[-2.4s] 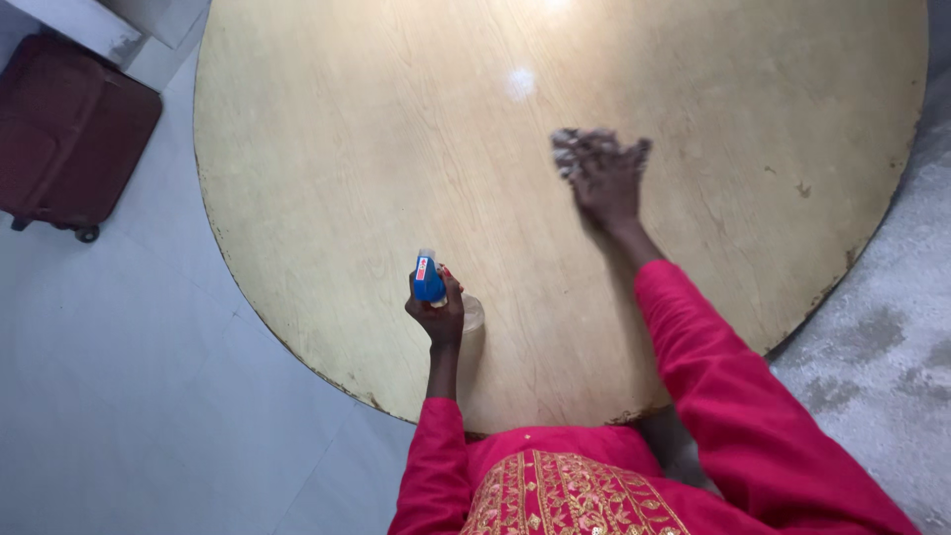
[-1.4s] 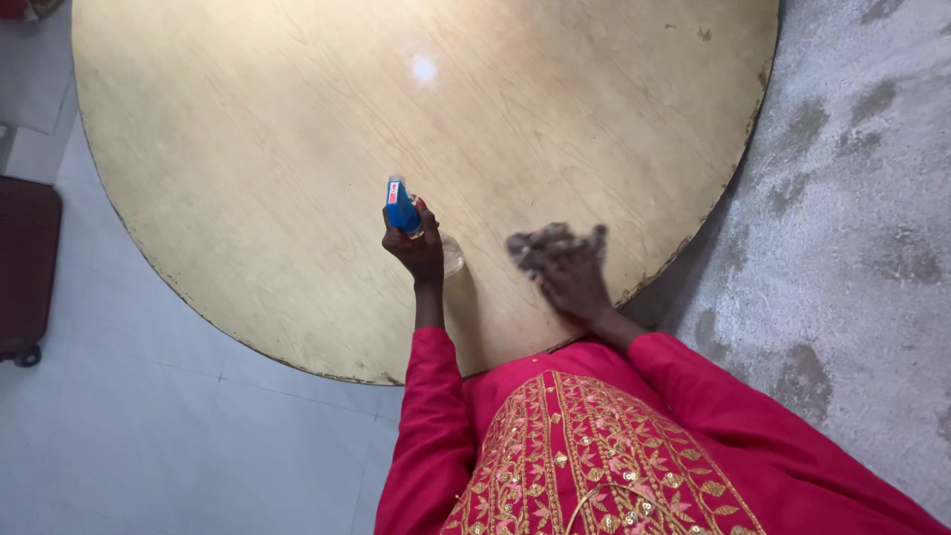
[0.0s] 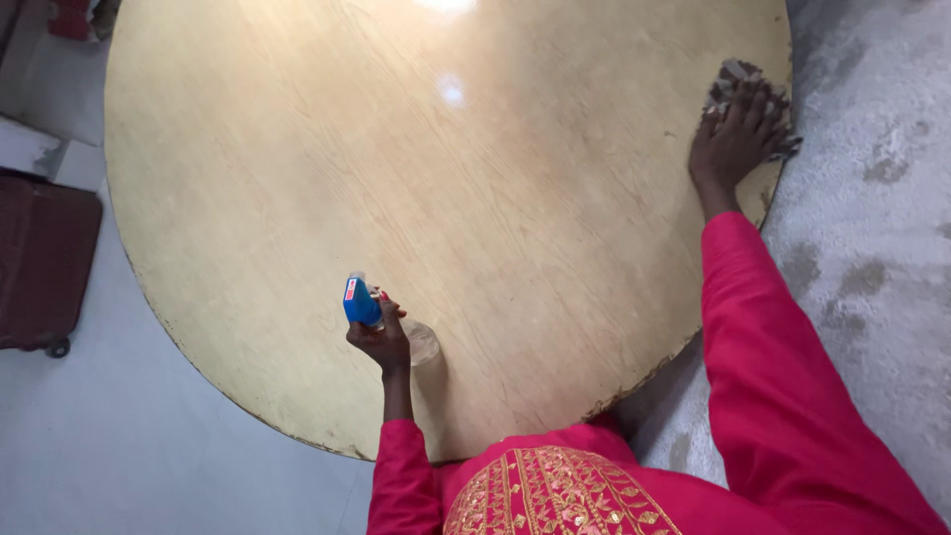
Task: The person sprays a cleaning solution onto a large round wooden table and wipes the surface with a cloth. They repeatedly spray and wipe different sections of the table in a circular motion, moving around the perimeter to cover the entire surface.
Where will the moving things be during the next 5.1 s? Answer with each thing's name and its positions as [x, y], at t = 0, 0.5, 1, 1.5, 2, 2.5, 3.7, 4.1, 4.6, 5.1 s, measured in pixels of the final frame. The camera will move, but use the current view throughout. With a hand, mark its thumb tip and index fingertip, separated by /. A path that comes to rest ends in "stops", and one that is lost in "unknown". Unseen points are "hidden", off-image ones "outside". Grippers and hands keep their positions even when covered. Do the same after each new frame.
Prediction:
clear spray bottle with blue nozzle: [373, 311] [389, 294] [379, 320] [385, 331] [389, 327] [387, 329] [398, 313] [401, 319] [399, 303] [415, 281]
brown and grey striped cloth: [747, 104] [625, 85] [454, 269] [649, 265] [484, 344] [581, 276] [552, 216] [476, 352] [632, 234] [678, 83]
left hand: [386, 294]/[379, 290] [402, 279]/[394, 279] [390, 306]/[384, 304] [394, 312]/[385, 309] [399, 310]/[389, 308] [397, 310]/[389, 309] [407, 292]/[392, 291] [410, 299]/[400, 292] [410, 286]/[401, 283] [426, 267]/[415, 264]
right hand: [714, 112]/[748, 78] [596, 109]/[607, 79] [447, 303]/[433, 276] [620, 284]/[631, 255] [479, 374]/[470, 347] [572, 302]/[570, 271] [528, 244]/[521, 211] [466, 389]/[449, 363] [597, 260]/[610, 230] [638, 106]/[663, 64]

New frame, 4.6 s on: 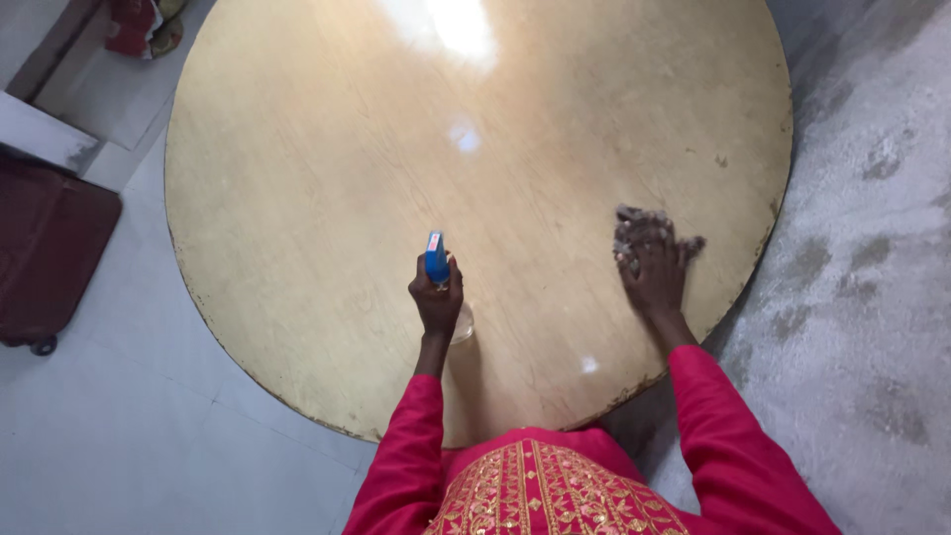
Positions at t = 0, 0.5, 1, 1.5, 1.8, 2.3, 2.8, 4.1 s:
clear spray bottle with blue nozzle: [441, 275] [457, 258] [453, 264] [447, 278] [449, 298] [473, 271] [510, 218] [470, 113]
brown and grey striped cloth: [649, 236] [688, 115] [638, 141] [509, 330] [521, 362] [665, 279] [736, 145] hidden
left hand: [454, 260]/[446, 256] [468, 246]/[458, 243] [465, 248]/[455, 247] [459, 265]/[450, 261] [460, 282]/[450, 278] [486, 254]/[478, 254] [522, 202]/[514, 198] [483, 102]/[475, 97]
right hand: [617, 260]/[629, 233] [654, 132]/[675, 99] [610, 162]/[623, 129] [496, 364]/[486, 334] [509, 393]/[500, 363] [630, 294]/[647, 267] [696, 159]/[726, 126] unknown

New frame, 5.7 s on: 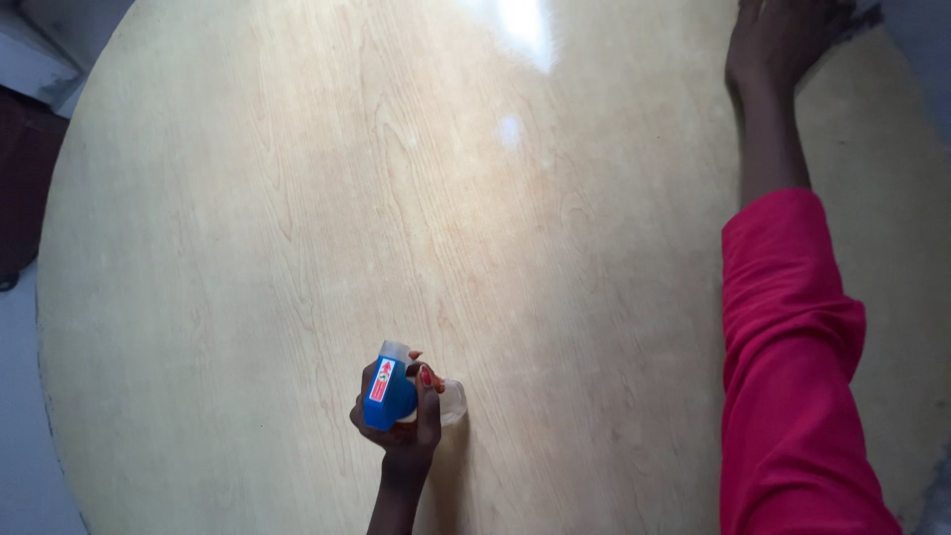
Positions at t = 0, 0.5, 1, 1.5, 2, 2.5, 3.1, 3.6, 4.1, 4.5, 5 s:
clear spray bottle with blue nozzle: [400, 397] [399, 414] [295, 495] outside outside [301, 534] [291, 534] outside outside [271, 534] [267, 511]
brown and grey striped cloth: hidden [895, 268] [773, 534] outside outside [808, 506] [663, 365] outside outside [837, 396] [594, 225]
left hand: [427, 374]/[414, 363] [420, 389]/[405, 383] [316, 480]/[309, 473] outside outside/[266, 534] [324, 521]/[310, 508] [315, 519]/[302, 507] outside outside [294, 518]/[289, 500] [290, 499]/[288, 485]

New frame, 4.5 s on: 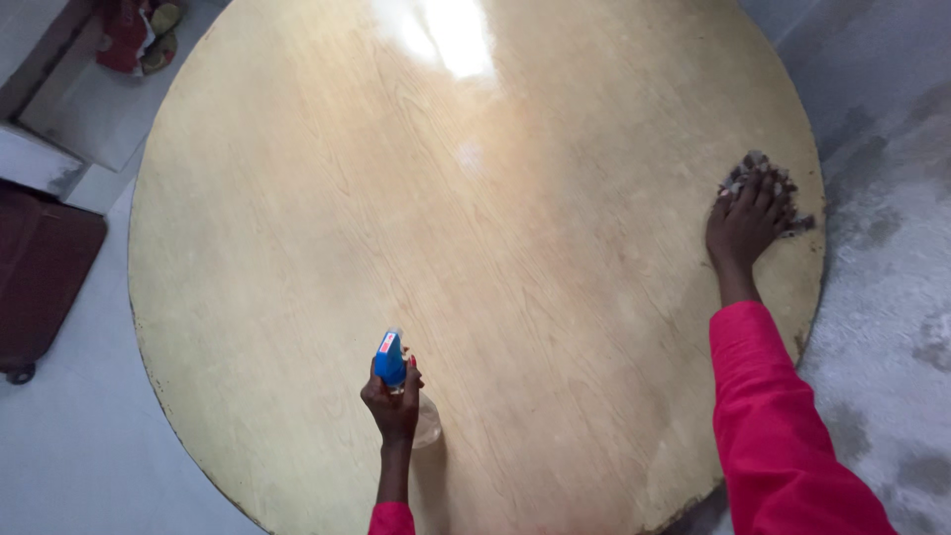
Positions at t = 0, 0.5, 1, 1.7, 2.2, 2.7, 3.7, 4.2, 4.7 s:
clear spray bottle with blue nozzle: [397, 376] [386, 371] [399, 364] [415, 352] [410, 357] [433, 346] [429, 281] [434, 273] [418, 274]
brown and grey striped cloth: [762, 190] [572, 128] [355, 240] [672, 39] [784, 207] [643, 351] [594, 160] [422, 184] [533, 107]
left hand: [411, 362]/[404, 351] [401, 359]/[396, 352] [414, 352]/[407, 341] [427, 340]/[417, 333] [425, 340]/[417, 339] [447, 333]/[436, 332] [445, 267]/[431, 263] [448, 262]/[435, 255] [429, 261]/[418, 261]
right hand: [724, 196]/[760, 168] [544, 151]/[558, 118] [356, 268]/[341, 240] [640, 50]/[667, 21] [742, 206]/[790, 183] [608, 364]/[640, 333] [569, 176]/[577, 144] [411, 214]/[402, 186] [511, 128]/[518, 97]

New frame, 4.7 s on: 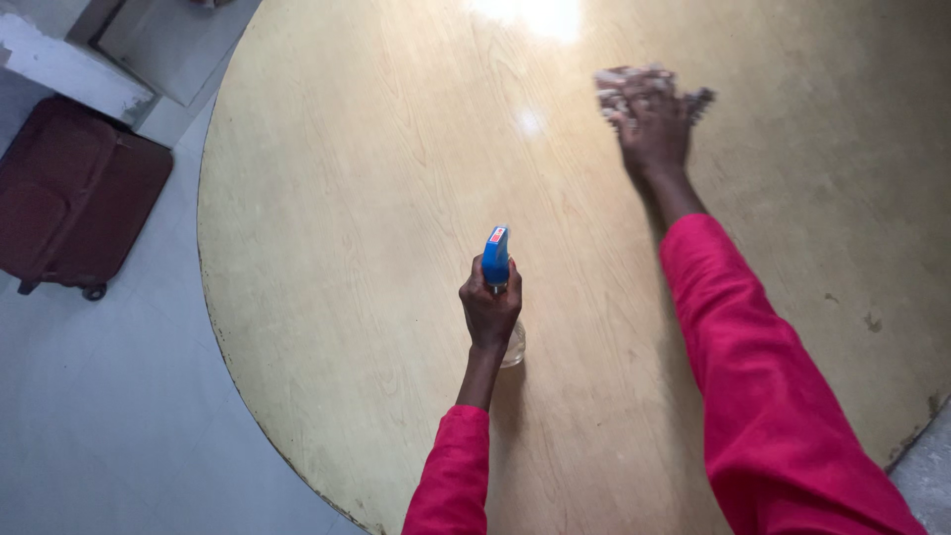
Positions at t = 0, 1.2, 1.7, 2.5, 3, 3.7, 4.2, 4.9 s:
clear spray bottle with blue nozzle: [498, 275] [566, 207] [600, 122] [580, 136] [545, 229] [548, 268] [578, 265] [504, 303]
brown and grey striped cloth: [645, 95] [695, 249] [705, 108] [800, 63] [771, 255] [621, 231] [780, 109] [911, 327]
left hand: [512, 262]/[499, 260] [586, 188]/[570, 179] [614, 123]/[609, 99] [600, 133]/[595, 120] [569, 223]/[556, 219] [566, 255]/[552, 247] [591, 261]/[582, 247] [528, 296]/[517, 288]
right hand: [615, 117]/[629, 81] [653, 266]/[674, 230] [662, 132]/[678, 95] [761, 84]/[781, 50] [729, 276]/[754, 243] [587, 258]/[590, 221] [738, 133]/[755, 99] [857, 330]/[897, 304]

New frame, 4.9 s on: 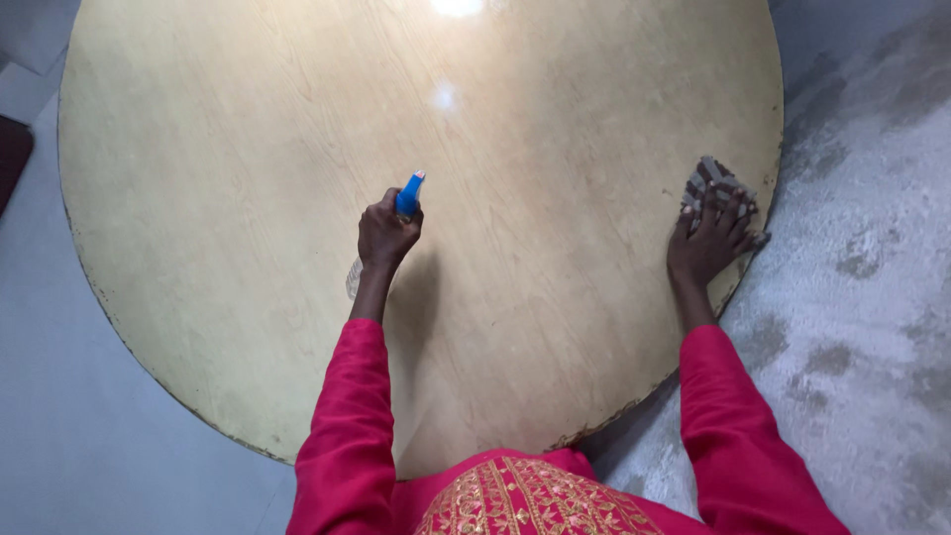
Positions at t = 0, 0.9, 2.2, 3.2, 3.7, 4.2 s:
clear spray bottle with blue nozzle: [397, 214] [391, 255] [363, 256] [391, 239] [372, 257] [379, 260]
brown and grey striped cloth: [721, 201] [424, 341] [680, 175] [485, 330] [364, 371] [479, 360]
left hand: [418, 205]/[407, 199] [404, 254]/[393, 250] [383, 244]/[372, 246] [409, 235]/[402, 228] [389, 258]/[382, 249] [399, 262]/[392, 251]
right hand: [685, 209]/[711, 184] [403, 364]/[403, 333] [638, 181]/[670, 158] [450, 331]/[472, 310] [338, 389]/[351, 368] [440, 357]/[469, 337]

